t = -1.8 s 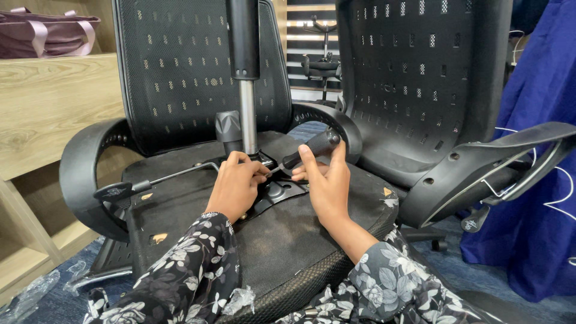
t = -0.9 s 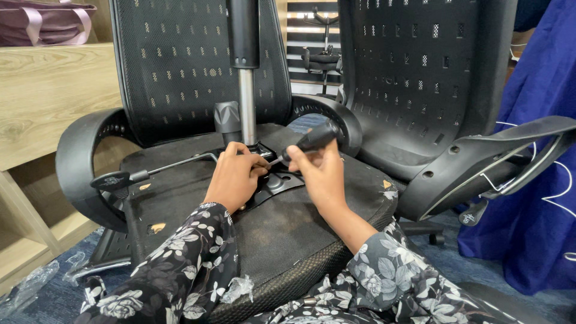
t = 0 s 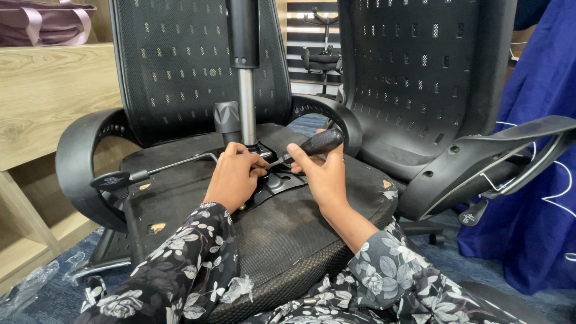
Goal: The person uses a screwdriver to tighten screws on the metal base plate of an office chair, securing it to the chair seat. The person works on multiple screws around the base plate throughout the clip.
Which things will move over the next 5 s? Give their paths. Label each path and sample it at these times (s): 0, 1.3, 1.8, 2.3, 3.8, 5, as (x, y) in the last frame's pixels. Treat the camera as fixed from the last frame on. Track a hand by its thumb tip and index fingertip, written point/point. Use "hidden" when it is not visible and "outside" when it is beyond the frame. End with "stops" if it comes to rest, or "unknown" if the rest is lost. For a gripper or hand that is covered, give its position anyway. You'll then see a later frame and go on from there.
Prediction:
right hand: (295, 149)/(318, 135) (305, 149)/(340, 124) (299, 144)/(332, 119) (309, 140)/(343, 118) (320, 137)/(345, 119) (319, 140)/(342, 125)

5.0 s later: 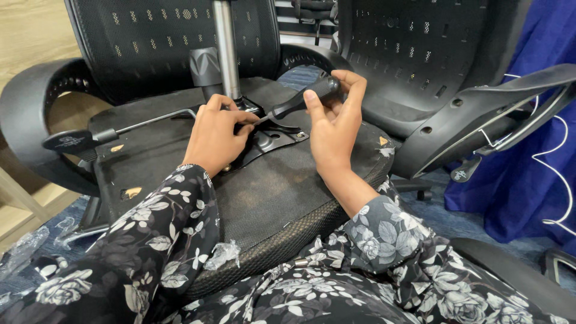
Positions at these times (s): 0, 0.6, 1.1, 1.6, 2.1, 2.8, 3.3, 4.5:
black-handled screwdriver: (296, 103) (297, 109) (301, 102) (300, 114) (303, 121) (300, 129) (292, 122) (295, 132)
left hand: (248, 128)/(257, 117) (252, 134)/(254, 113) (242, 128)/(256, 117) (244, 135)/(255, 123) (249, 134)/(258, 126) (252, 132)/(256, 128) (252, 133)/(257, 124) (221, 121)/(235, 109)
right hand: (309, 93)/(335, 75) (312, 90)/(333, 68) (322, 98)/(343, 75) (331, 99)/(342, 89) (333, 113)/(332, 102) (310, 133)/(314, 136) (300, 131)/(297, 112) (292, 125)/(297, 145)

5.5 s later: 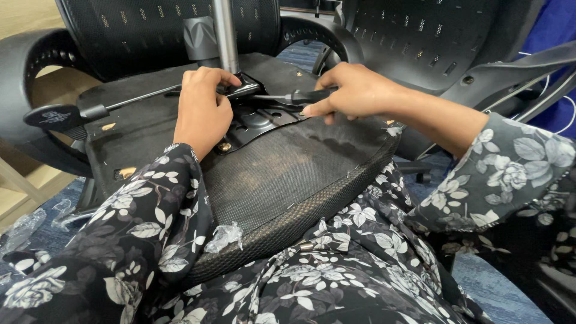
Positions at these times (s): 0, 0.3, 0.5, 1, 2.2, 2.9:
black-handled screwdriver: (299, 97) (293, 93) (291, 88) (293, 86) (288, 88) (283, 95)
left hand: (217, 98)/(234, 85) (218, 98)/(235, 85) (233, 101)/(248, 88) (240, 107)/(253, 91) (222, 94)/(215, 65) (193, 100)/(182, 90)
right hand: (309, 114)/(320, 103) (310, 109)/(306, 96) (303, 109)/(291, 72) (311, 93)/(300, 69) (301, 96)/(309, 73) (297, 108)/(286, 87)

